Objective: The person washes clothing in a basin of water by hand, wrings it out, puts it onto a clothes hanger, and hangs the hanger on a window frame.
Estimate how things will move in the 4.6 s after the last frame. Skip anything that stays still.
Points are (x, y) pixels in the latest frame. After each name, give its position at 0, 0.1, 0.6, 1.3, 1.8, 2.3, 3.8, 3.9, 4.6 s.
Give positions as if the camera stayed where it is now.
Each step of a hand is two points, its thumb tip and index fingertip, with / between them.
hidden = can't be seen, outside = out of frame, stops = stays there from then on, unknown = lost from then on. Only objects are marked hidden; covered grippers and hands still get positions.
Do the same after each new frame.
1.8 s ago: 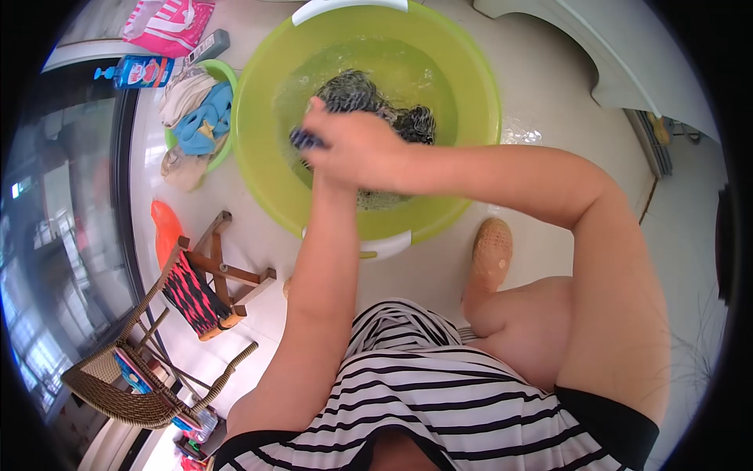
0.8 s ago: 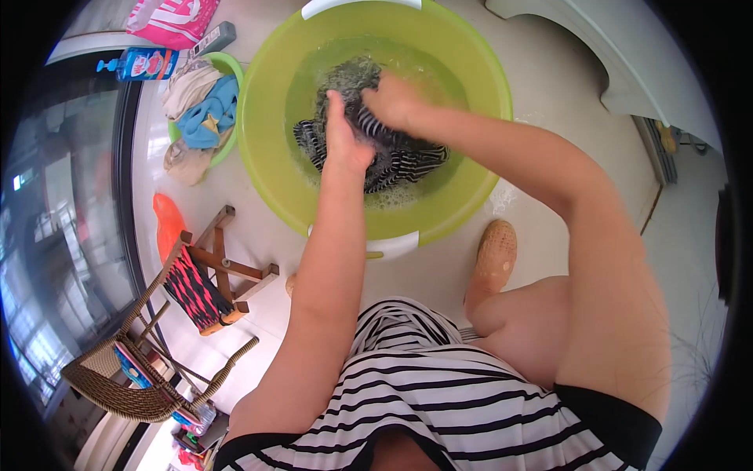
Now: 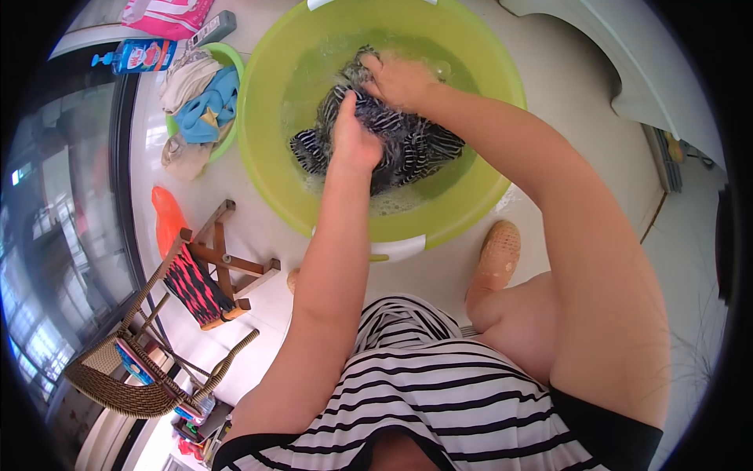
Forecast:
black and white striped garment: (382, 127) (384, 127) (388, 116) (383, 128) (356, 120) (348, 109) (362, 97) (365, 100) (336, 110)
left hand: (355, 90)/(377, 84) (355, 91)/(376, 88) (328, 105)/(362, 100) (377, 97)/(352, 86) (434, 138)/(419, 127) (393, 120)/(397, 127) (358, 102)/(375, 109) (370, 110)/(381, 115) (379, 110)/(390, 105)
right hand: (368, 82)/(375, 61) (371, 80)/(373, 57) (329, 168)/(335, 144) (408, 81)/(397, 64) (320, 37)/(331, 19) (394, 48)/(398, 27) (420, 100)/(427, 77) (417, 97)/(428, 73) (339, 116)/(360, 111)

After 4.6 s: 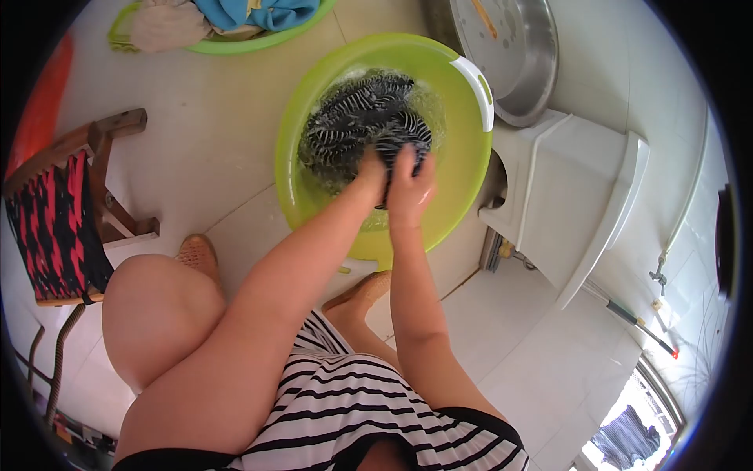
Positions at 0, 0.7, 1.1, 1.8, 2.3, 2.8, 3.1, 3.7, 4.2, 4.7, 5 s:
left hand: (390, 148)/(399, 151) (399, 143)/(396, 156) (390, 146)/(408, 147) (390, 130)/(378, 147) (393, 138)/(404, 145) (390, 139)/(389, 145) (399, 127)/(403, 140) (397, 136)/(390, 149) (401, 138)/(403, 149) (392, 139)/(396, 145) (392, 142)/(386, 151)
right hand: (399, 150)/(407, 156) (400, 155)/(410, 156) (373, 167)/(385, 171) (389, 154)/(407, 144) (383, 158)/(393, 156) (396, 157)/(407, 148) (417, 154)/(407, 151) (419, 158)/(433, 161) (398, 153)/(414, 156) (420, 135)/(424, 145) (402, 170)/(418, 163)

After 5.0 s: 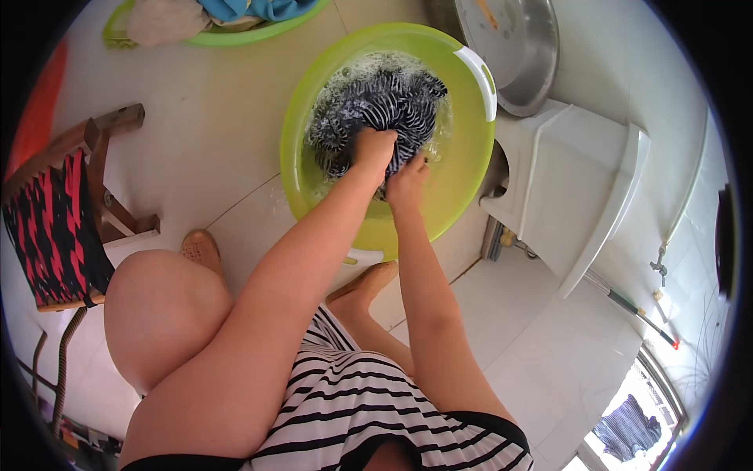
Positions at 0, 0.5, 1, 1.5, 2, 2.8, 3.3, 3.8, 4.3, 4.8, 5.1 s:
black and white striped garment: (376, 115) (378, 114) (379, 113) (381, 115) (381, 118) (378, 117) (387, 122) (387, 115) (389, 118) (385, 119) (393, 117)
left hand: (395, 131)/(388, 141) (393, 126)/(384, 139) (397, 118)/(404, 123) (394, 139)/(383, 147) (400, 128)/(405, 138) (411, 123)/(412, 137) (399, 135)/(397, 143) (404, 139)/(397, 147) (401, 141)/(410, 146) (396, 122)/(406, 138) (372, 137)/(374, 140)
right hand: (405, 160)/(421, 152) (414, 159)/(417, 156) (424, 169)/(410, 167) (408, 149)/(421, 150) (383, 153)/(404, 150) (405, 153)/(399, 152) (430, 142)/(437, 146) (393, 151)/(409, 149) (389, 144)/(407, 143) (393, 153)/(395, 147) (379, 142)/(384, 140)

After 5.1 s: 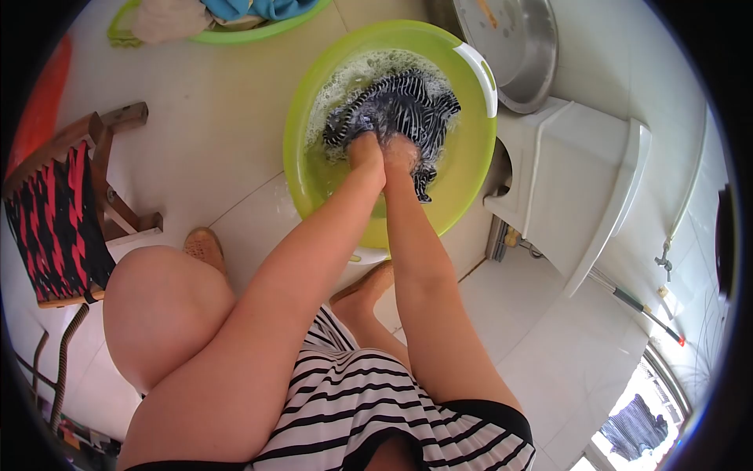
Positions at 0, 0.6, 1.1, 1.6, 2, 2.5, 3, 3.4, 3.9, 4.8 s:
black and white striped garment: (395, 115) (398, 133) (406, 115) (400, 138) (408, 137) (402, 116) (403, 142) (410, 148) (394, 125) (395, 133)
left hand: (375, 135)/(377, 139) (392, 105)/(411, 115) (376, 122)/(368, 116) (383, 104)/(403, 114) (399, 102)/(394, 103) (401, 119)/(369, 115) (409, 111)/(428, 118) (408, 109)/(405, 87) (370, 102)/(364, 86) (385, 94)/(378, 92)
right hand: (382, 140)/(387, 139) (395, 160)/(401, 151) (390, 135)/(404, 135) (370, 190)/(377, 190) (437, 144)/(440, 147) (398, 134)/(420, 136) (376, 166)/(392, 155) (437, 164)/(450, 160) (397, 124)/(423, 127) (421, 135)/(431, 129)

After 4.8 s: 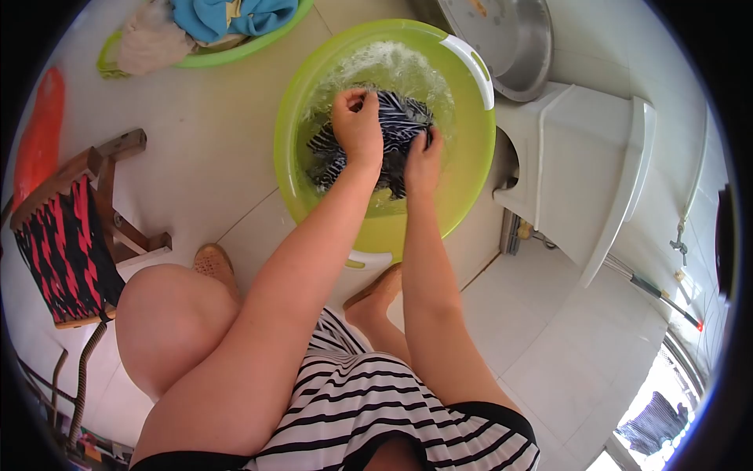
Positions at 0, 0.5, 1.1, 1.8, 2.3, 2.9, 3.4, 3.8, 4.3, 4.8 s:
black and white striped garment: (391, 135) (388, 140) (387, 133) (386, 134) (387, 139) (364, 163) (438, 178) (496, 155) (372, 142) (397, 163)
left hand: (374, 97)/(368, 96) (384, 122)/(386, 123) (379, 111)/(394, 110) (378, 102)/(345, 104) (376, 99)/(383, 105) (389, 125)/(354, 99) (518, 145)/(509, 134) (611, 172)/(605, 152) (365, 121)/(365, 93) (381, 120)/(352, 104)
right hand: (418, 134)/(428, 127) (405, 127)/(417, 118) (415, 121)/(418, 109) (404, 126)/(415, 124) (413, 153)/(424, 140) (375, 145)/(377, 115) (417, 181)/(421, 120) (408, 203)/(390, 174) (389, 154)/(397, 109) (434, 177)/(438, 127)

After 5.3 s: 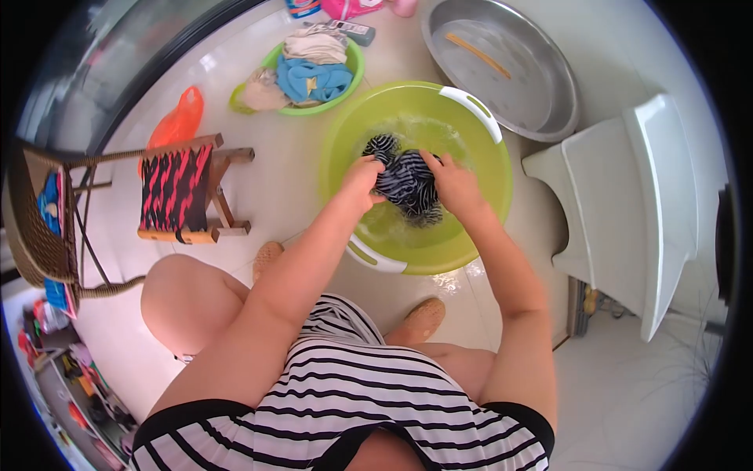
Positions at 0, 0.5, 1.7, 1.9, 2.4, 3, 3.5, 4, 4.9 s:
black and white striped garment: (406, 179) (390, 140) (435, 162) (435, 159) (444, 191) (436, 158) (447, 189) (444, 165) (438, 148)
left hand: (383, 159)/(385, 154) (377, 144)/(422, 187) (410, 143)/(425, 142) (408, 142)/(425, 148) (447, 199)/(445, 196) (420, 137)/(443, 126) (457, 199)/(460, 198) (434, 171)/(452, 162) (413, 117)/(415, 105)
right hand: (441, 180)/(423, 153) (450, 166)/(426, 149) (473, 135)/(448, 120) (458, 115)/(439, 119) (437, 160)/(451, 152) (492, 129)/(458, 107) (437, 144)/(445, 150) (455, 121)/(464, 114) (478, 134)/(474, 133)

